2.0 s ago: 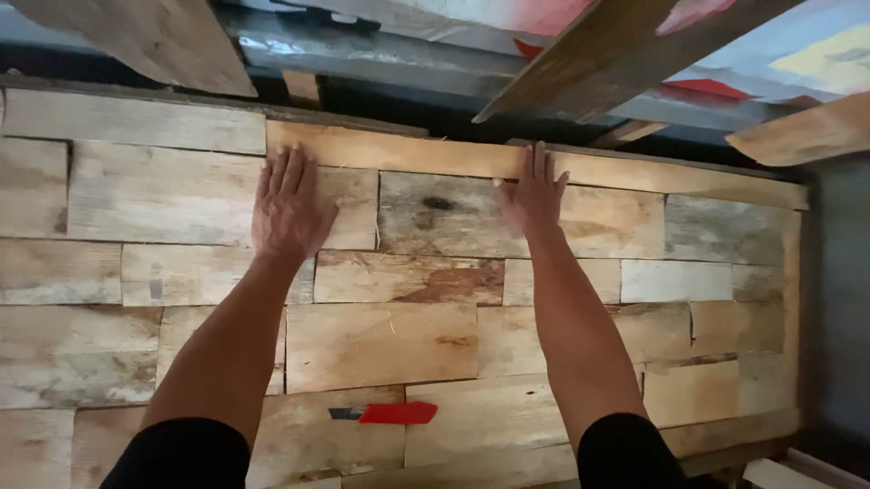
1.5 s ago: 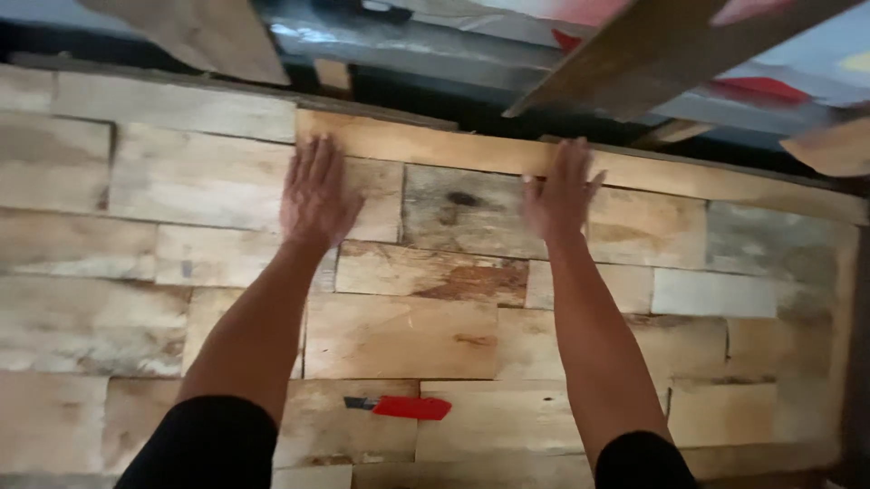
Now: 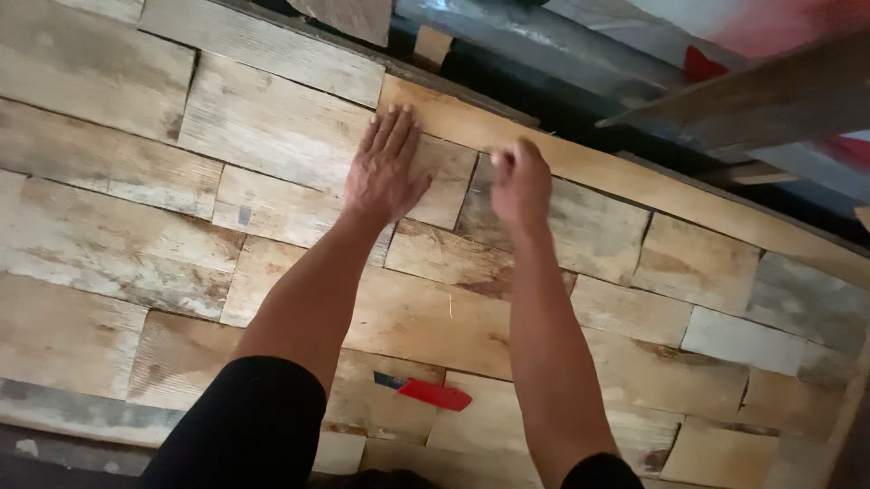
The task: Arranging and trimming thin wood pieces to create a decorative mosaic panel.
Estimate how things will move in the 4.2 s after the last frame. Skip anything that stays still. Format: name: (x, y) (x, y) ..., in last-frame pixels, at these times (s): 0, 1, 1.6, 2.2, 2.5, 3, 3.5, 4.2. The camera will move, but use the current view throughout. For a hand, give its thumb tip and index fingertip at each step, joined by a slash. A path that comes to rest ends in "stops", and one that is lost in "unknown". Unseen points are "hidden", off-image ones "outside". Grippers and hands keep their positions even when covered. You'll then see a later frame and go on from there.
thin wood sliver: (489, 149) (435, 224) (424, 293) (456, 226) (443, 221) (451, 209) outside hidden
left hand: (429, 174)/(415, 116) (378, 256)/(379, 226) (368, 320)/(361, 294) (302, 443)/(286, 424) (294, 468)/(270, 453) (293, 472)/(268, 454) outside (357, 372)/(333, 342)
right hand: (497, 153)/(500, 156) (436, 229)/(444, 228) (452, 272)/(449, 270) (461, 241)/(462, 245) (445, 235)/(456, 228) (448, 226)/(460, 225) outside/(261, 477) (456, 416)/(461, 380)

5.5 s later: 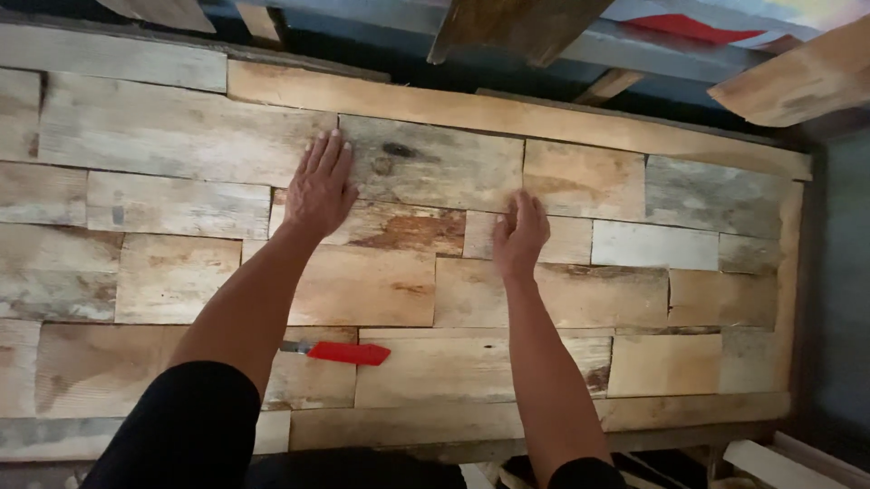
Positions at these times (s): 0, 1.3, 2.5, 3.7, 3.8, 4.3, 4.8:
left hand: (354, 186)/(346, 144) (357, 186)/(346, 145) (377, 193)/(356, 136) stops
right hand: (505, 217)/(520, 193) (503, 218)/(518, 206) (539, 175)/(562, 154) (528, 184)/(538, 164) (533, 178)/(545, 158) (502, 134)/(530, 101) (503, 134)/(531, 101)

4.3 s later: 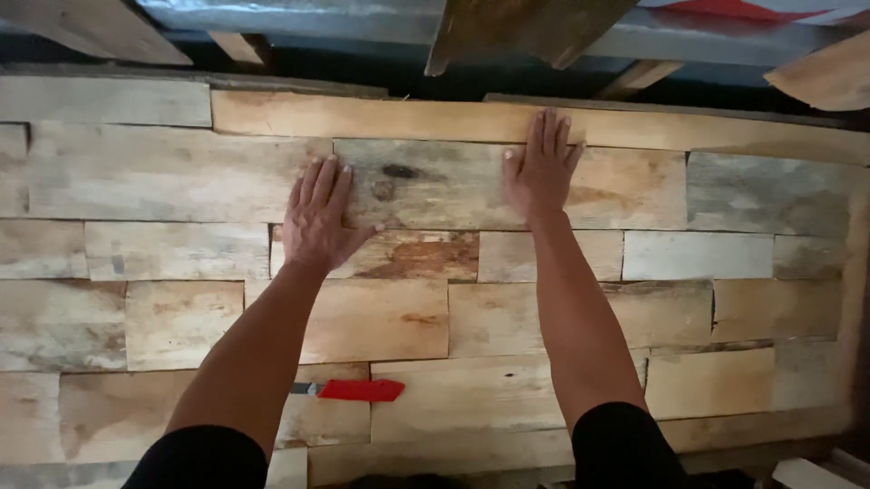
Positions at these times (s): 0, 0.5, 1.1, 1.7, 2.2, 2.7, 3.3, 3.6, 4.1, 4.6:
red utility knife: (353, 390) (353, 390) (353, 390) (353, 390) (353, 390) (353, 390) (334, 374) (344, 360) (359, 380) (368, 395)
left hand: (376, 227)/(347, 168) (377, 228)/(342, 165) (369, 237)/(321, 165) (270, 407)/(230, 382) (272, 445)/(224, 418) (272, 458)/(230, 433) (266, 459)/(223, 434) (250, 455)/(213, 428) (269, 342)/(248, 314) (288, 316)/(267, 279)
right hand: (509, 152)/(540, 114) (510, 152)/(541, 114) (487, 314)/(492, 295) (473, 360)/(478, 336) (467, 358)/(476, 335) (466, 356)/(472, 333) (335, 413)/(335, 382) (344, 399)/(343, 375) (355, 426)/(353, 402) (443, 310)/(463, 292)

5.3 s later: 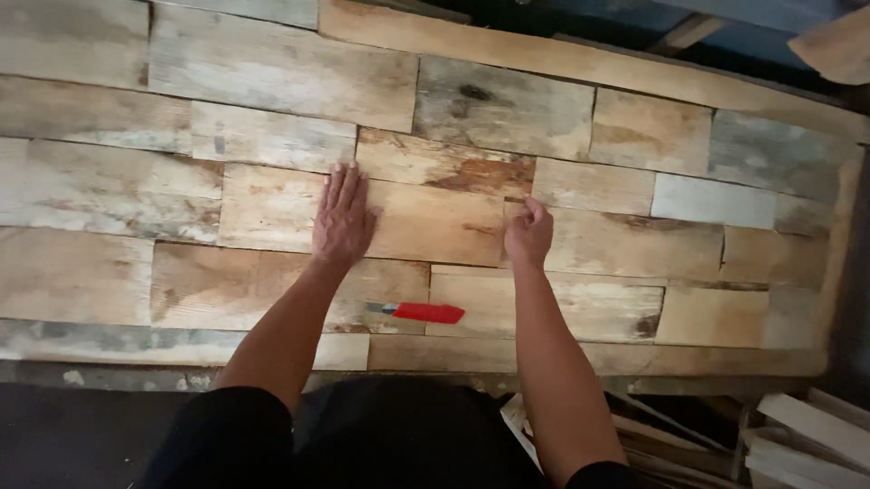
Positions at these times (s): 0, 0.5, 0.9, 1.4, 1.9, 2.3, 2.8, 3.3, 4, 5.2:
left hand: (376, 209)/(363, 173) (377, 207)/(361, 171) (376, 209)/(362, 172) (365, 214)/(340, 174) (308, 215)/(249, 185) (284, 234)/(226, 211) (279, 252)/(215, 221) (277, 249)/(218, 219) (281, 248)/(217, 220) (401, 329)/(388, 280)
right hand: (520, 216)/(524, 199) (515, 218)/(527, 199) (518, 219)/(527, 197) (524, 215)/(532, 201) (471, 248)/(488, 223) (440, 277)/(452, 243) (368, 283)/(364, 245) (324, 259)/(314, 230) (306, 267)/(312, 234) (479, 308)/(492, 273)

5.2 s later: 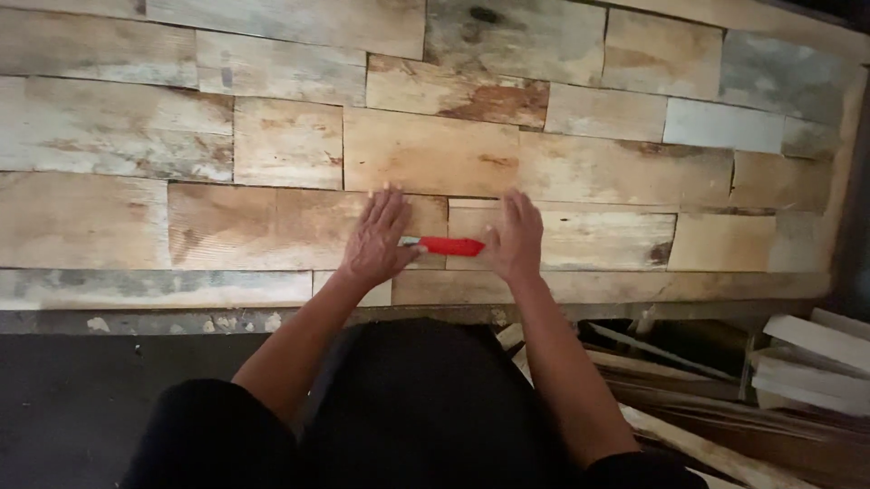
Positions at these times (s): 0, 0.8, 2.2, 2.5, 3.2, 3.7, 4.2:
red utility knife: (443, 246) (442, 291) (535, 340) stops
left hand: (420, 252)/(406, 201) (422, 270)/(415, 240) (463, 260)/(466, 233) (465, 262)/(473, 228) (464, 256)/(473, 227) (466, 255)/(475, 224) (442, 264)/(442, 241)
right hand: (495, 233)/(508, 195) (448, 302)/(451, 280) (522, 265)/(522, 237) (516, 258)/(517, 231) (513, 262)/(516, 229) (519, 250)/(537, 212) (508, 266)/(518, 232)

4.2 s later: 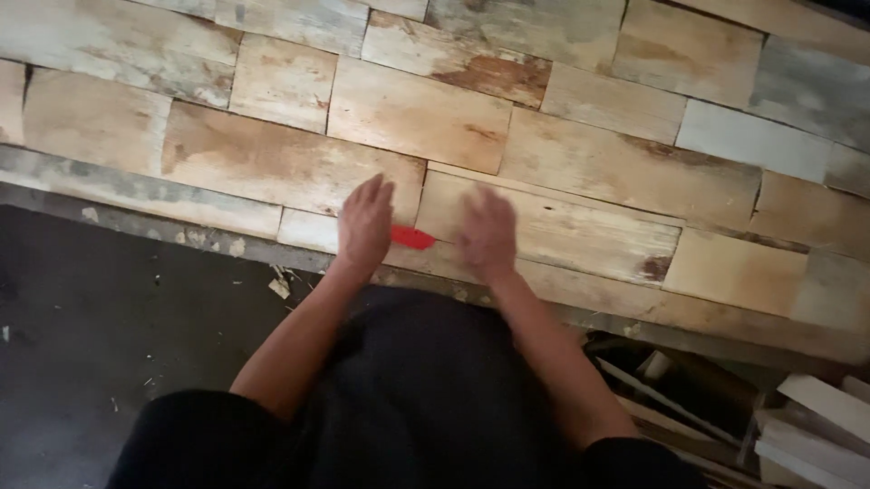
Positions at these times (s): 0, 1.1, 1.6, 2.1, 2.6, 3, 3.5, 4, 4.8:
red utility knife: (405, 236) (376, 154) (389, 163) stops
left hand: (388, 208)/(391, 184) (326, 239)/(314, 210) (378, 250)/(383, 217) (462, 245)/(473, 208) (490, 239)/(493, 196) (500, 241)/(502, 197) (501, 239)/(503, 196) (498, 243)/(501, 201) (509, 231)/(504, 195)
right hand: (460, 227)/(474, 192) (386, 180)/(402, 169) (428, 192)/(445, 160) (495, 220)/(527, 191) (549, 258)/(586, 239) (566, 296)/(608, 299) (576, 232)/(623, 220) (544, 235)/(573, 195) (564, 181)/(597, 147)

